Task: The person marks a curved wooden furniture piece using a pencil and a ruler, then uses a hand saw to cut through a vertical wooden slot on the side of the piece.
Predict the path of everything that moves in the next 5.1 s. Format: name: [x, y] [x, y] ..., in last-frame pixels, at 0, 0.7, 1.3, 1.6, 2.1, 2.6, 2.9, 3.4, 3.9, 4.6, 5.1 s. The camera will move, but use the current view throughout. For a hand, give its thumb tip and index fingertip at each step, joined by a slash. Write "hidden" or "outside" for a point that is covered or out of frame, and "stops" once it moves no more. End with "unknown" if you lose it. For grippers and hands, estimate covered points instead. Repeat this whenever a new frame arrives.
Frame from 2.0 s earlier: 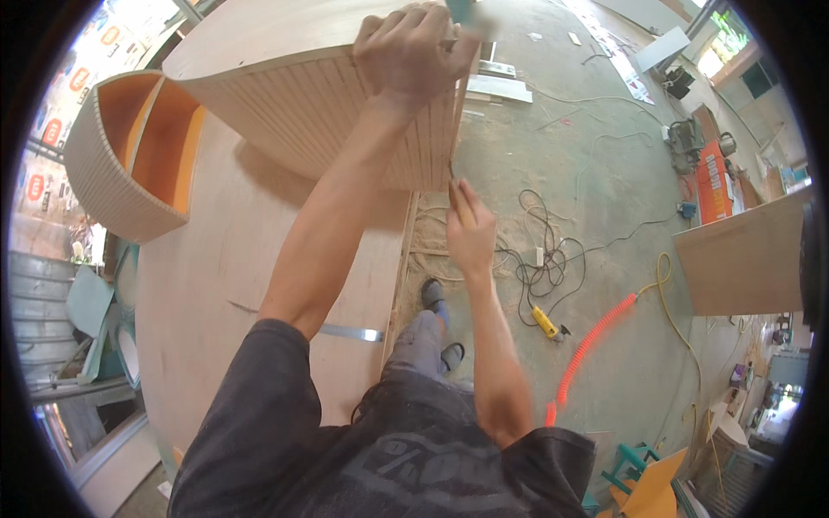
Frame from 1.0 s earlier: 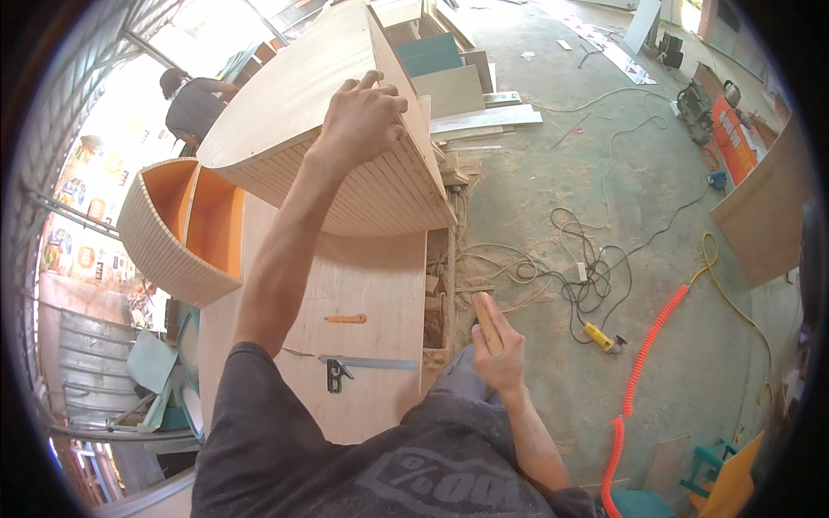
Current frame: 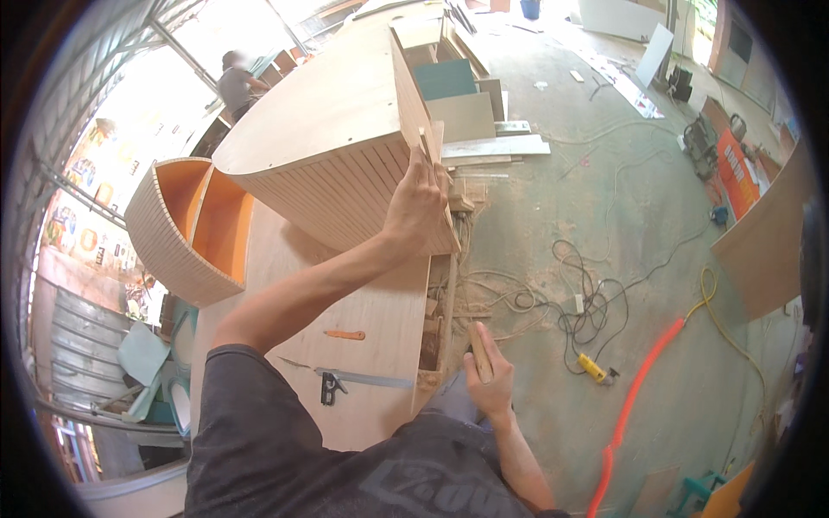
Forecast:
hand saw with wooden handle: [473, 328] [466, 330] [470, 322] [473, 326] [474, 315] [455, 241] [465, 295] [467, 291] [465, 298] [453, 245] [453, 241]
thin wooden offcut strip: [438, 188] [422, 173] [423, 180] [432, 184] stops
left hand: [418, 194]/[434, 161] [459, 217]/[454, 203] [451, 209]/[446, 208] [458, 144]/[443, 154] [407, 96]/[384, 85] [414, 93]/[404, 80] [407, 95]/[397, 85] [414, 90]/[411, 89] [412, 94]/[409, 91] [419, 77]/[405, 74] [415, 79]/[402, 78]
right hand: [470, 355]/[481, 323] [465, 360]/[475, 327] [470, 356]/[480, 320] [473, 359]/[484, 325] [472, 344]/[490, 322] [453, 253]/[460, 239] [466, 309]/[472, 290] [464, 300]/[469, 282] [466, 310]/[471, 289] [455, 272]/[461, 252] [458, 276]/[458, 251]

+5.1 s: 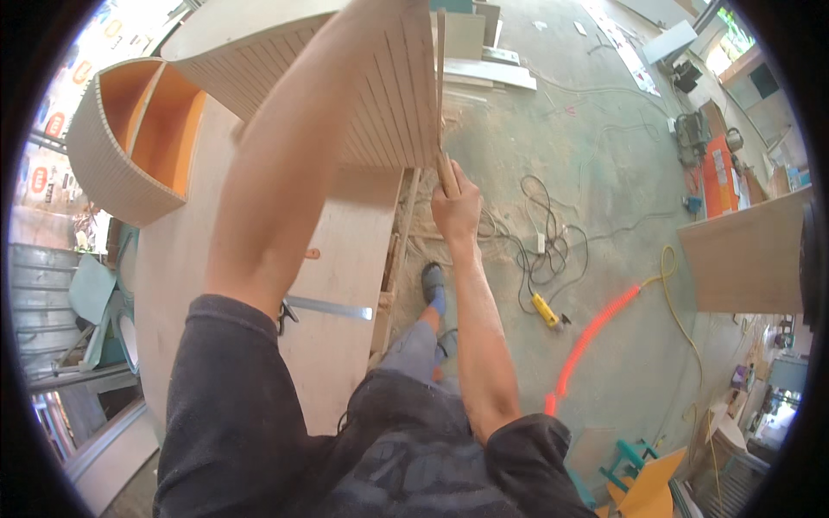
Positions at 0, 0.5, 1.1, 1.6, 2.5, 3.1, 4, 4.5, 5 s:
hand saw with wooden handle: [442, 158] [446, 175] [451, 251] [454, 257] [453, 256] [456, 264] [451, 252] stops
right hand: [443, 200]/[446, 171] [447, 216]/[455, 188] [454, 273]/[461, 240] [453, 272]/[460, 242] [454, 269]/[459, 240] [457, 284]/[462, 255] [454, 288]/[462, 254] [459, 279]/[464, 249] [455, 279]/[461, 249]

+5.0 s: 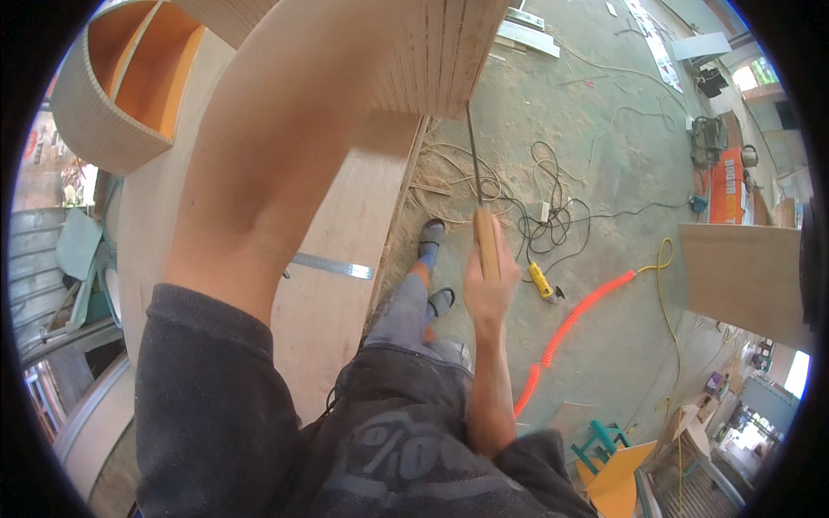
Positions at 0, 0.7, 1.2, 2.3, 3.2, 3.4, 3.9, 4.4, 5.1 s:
hand saw with wooden handle: [482, 208] [482, 148] [483, 132] [483, 124] [480, 163] [481, 131] [481, 131] [481, 135] [474, 140]
right hand: [479, 245]/[491, 212] [480, 180]/[488, 153] [483, 163]/[488, 137] [479, 148]/[486, 126] [479, 196]/[487, 168] [480, 163]/[487, 136] [477, 159]/[484, 135] [481, 167]/[488, 141] [473, 165]/[481, 139]

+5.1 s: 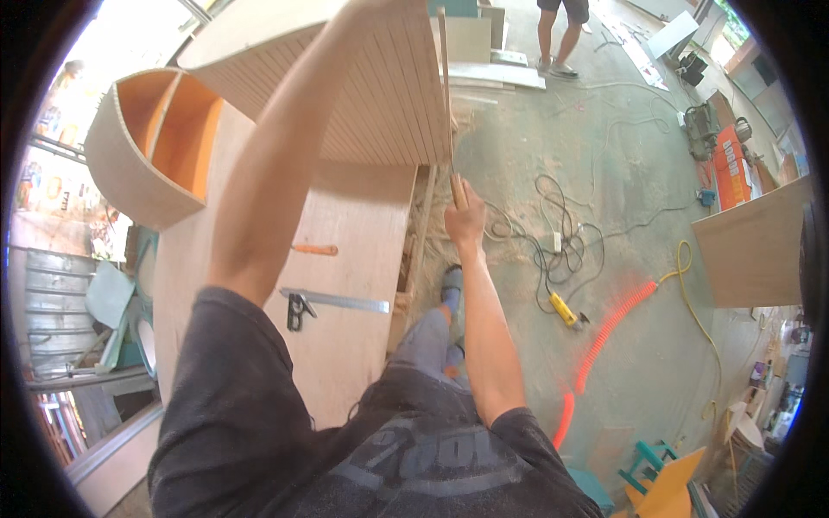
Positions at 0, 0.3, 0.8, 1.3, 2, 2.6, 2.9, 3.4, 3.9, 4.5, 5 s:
hand saw with wooden handle: [455, 177] [451, 171] [459, 190] [465, 210] [465, 173] [491, 230] [538, 361] [533, 386] [527, 411] [548, 372] [574, 265]
thin wooden offcut strip: [446, 80] [438, 86] [435, 91] [428, 95] [461, 96] [429, 78] [448, 81] [465, 247] stops
left hand: outside [428, 6]/outside [440, 5]/outside [432, 2]/outside [450, 2]/outside [422, 6]/[413, 2] [432, 1]/outside [426, 134]/[437, 109] [434, 149]/[434, 137] [443, 189]/[442, 178] [450, 267]/[443, 267]
right hand: [457, 200]/[461, 176] [451, 190]/[453, 169] [464, 216]/[462, 194] [467, 238]/[470, 212] [464, 193]/[467, 173] [486, 244]/[493, 226] [538, 365]/[539, 365] [518, 424]/[515, 422] [527, 422]/[526, 417] [549, 383]/[546, 382] [567, 334]/[563, 334]

